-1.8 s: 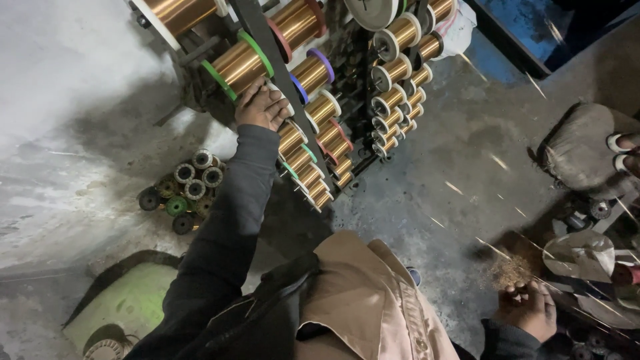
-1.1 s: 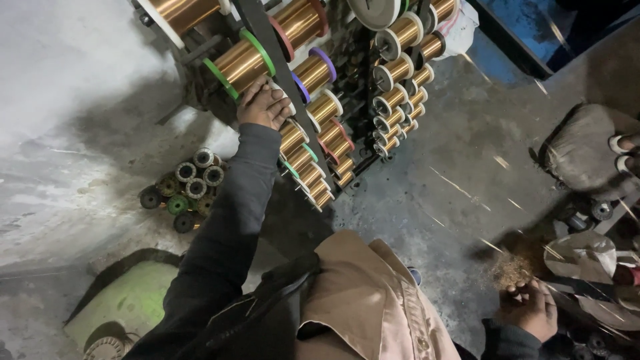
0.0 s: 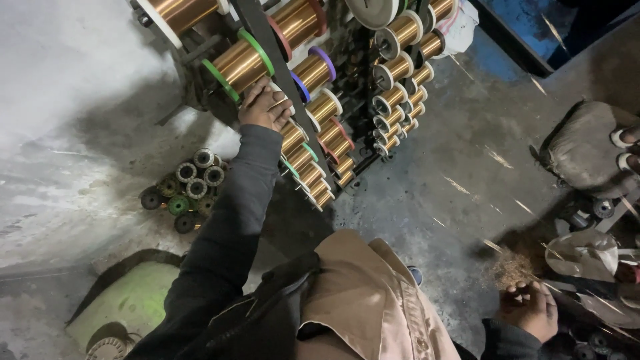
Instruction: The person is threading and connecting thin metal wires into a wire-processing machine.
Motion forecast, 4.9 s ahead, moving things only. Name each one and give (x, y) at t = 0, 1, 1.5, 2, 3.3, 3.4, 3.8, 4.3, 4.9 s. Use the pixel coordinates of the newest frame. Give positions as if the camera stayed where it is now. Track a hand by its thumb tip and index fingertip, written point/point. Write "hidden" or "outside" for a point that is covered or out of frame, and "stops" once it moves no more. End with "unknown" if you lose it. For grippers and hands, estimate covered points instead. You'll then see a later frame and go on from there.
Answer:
left hand: (271, 87)/(265, 79) (271, 89)/(267, 80) (272, 89)/(268, 79) (272, 89)/(268, 81) (331, 127)/(337, 127) (338, 133)/(343, 139) (361, 163)/(367, 172) (542, 340)/(549, 338) outside
right hand: (531, 285)/(534, 285) (529, 284)/(532, 285) (529, 283)/(531, 284) (528, 285)/(532, 283) (540, 286)/(540, 282) (539, 285)/(541, 290) (544, 288)/(540, 294) (578, 305)/(562, 306) outside

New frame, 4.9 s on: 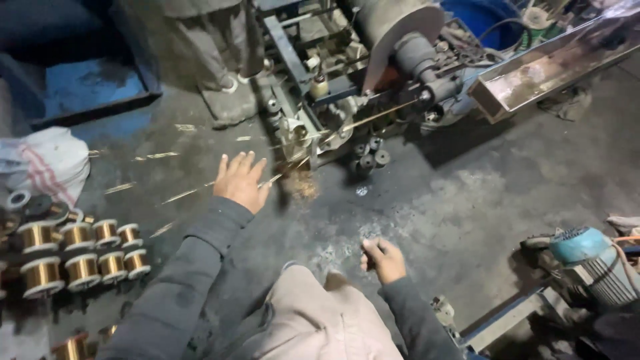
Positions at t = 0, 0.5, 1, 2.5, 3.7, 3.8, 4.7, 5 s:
left hand: (269, 185)/(264, 162) (326, 156)/(325, 149) (366, 128)/(358, 121) outside outside outside outside outside
right hand: (364, 244)/(363, 248) (432, 210)/(430, 208) (474, 182)/(473, 182) outside outside outside outside outside

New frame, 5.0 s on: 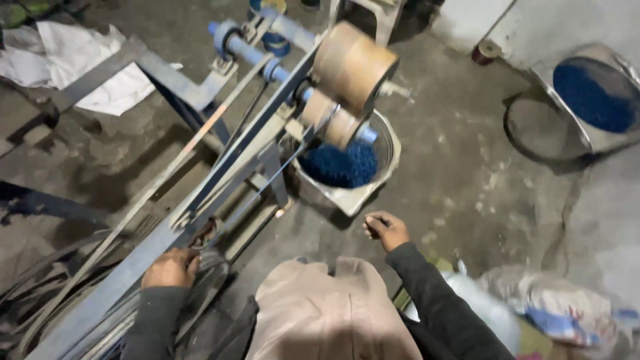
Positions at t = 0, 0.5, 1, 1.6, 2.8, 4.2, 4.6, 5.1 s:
shiny metal drum: (347, 163) (347, 163) (347, 163) (347, 163) (347, 163) (335, 136) stops
tangled pile of blue wire: (342, 164) (342, 164) (342, 164) (342, 164) (337, 163) (343, 148) stops
left hand: (198, 260)/(196, 256) (257, 229)/(245, 223) (392, 199)/(392, 201) (395, 132)/(386, 135) (337, 164)/(326, 166) (375, 145)/(370, 161) (388, 137)/(379, 147) (391, 145)/(381, 146)
right hand: (369, 218)/(366, 220) (398, 116)/(395, 112) (366, 116)/(350, 101) (360, 127)/(341, 126) (364, 98)/(358, 81) (359, 108)/(356, 102) (347, 100)/(343, 93) (350, 96)/(347, 94)

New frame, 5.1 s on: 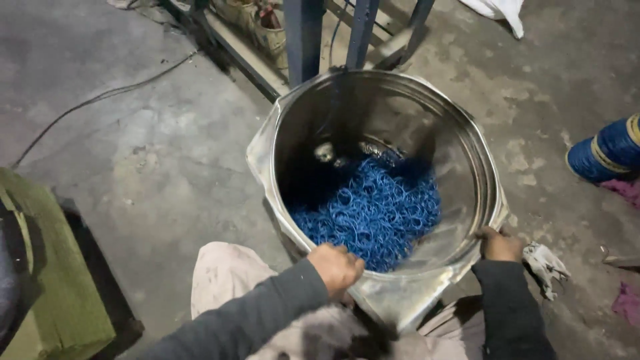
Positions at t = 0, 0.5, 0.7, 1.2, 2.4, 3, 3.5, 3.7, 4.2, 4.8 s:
shiny metal drum: (382, 183) (381, 190) (378, 185) (376, 181) (428, 81) stops
tangled pile of blue wire: (368, 213) (363, 220) (364, 217) (362, 217) (352, 228) stops
strand of blue wire: hidden hidden hidden hidden hidden (357, 80) hidden hidden hidden outside
left hand: (350, 298)/(349, 270) (345, 289)/(342, 280) (357, 296)/(334, 269) (352, 268)/(321, 262) (262, 267)/(264, 255) outside/(574, 54) unknown
right hand: (481, 231)/(486, 230) (483, 242)/(490, 241) (484, 244)/(490, 242) (478, 248)/(485, 247) (327, 58)/(328, 48) (382, 93)/(369, 95) (390, 75)/(389, 56) (352, 72)/(359, 63) (326, 52)/(323, 71) outside

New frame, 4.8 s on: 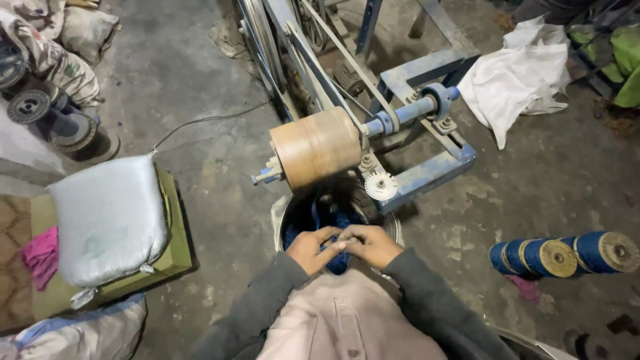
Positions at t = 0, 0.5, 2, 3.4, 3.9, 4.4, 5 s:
strand of blue wire: (337, 238) (345, 224) (349, 228) (314, 224) (341, 239) (343, 231) (344, 232)
left hand: (343, 243)/(345, 232) (314, 229)/(316, 227) (312, 232)/(314, 232) (324, 263)/(320, 227) (319, 244)/(321, 241) (301, 236)/(303, 233) (302, 237)/(302, 233)
right hand: (341, 248)/(338, 244) (378, 216)/(376, 216) (387, 221)/(388, 220) (321, 271)/(316, 263) (364, 235)/(365, 236) (387, 225)/(389, 225) (389, 229)/(392, 225)

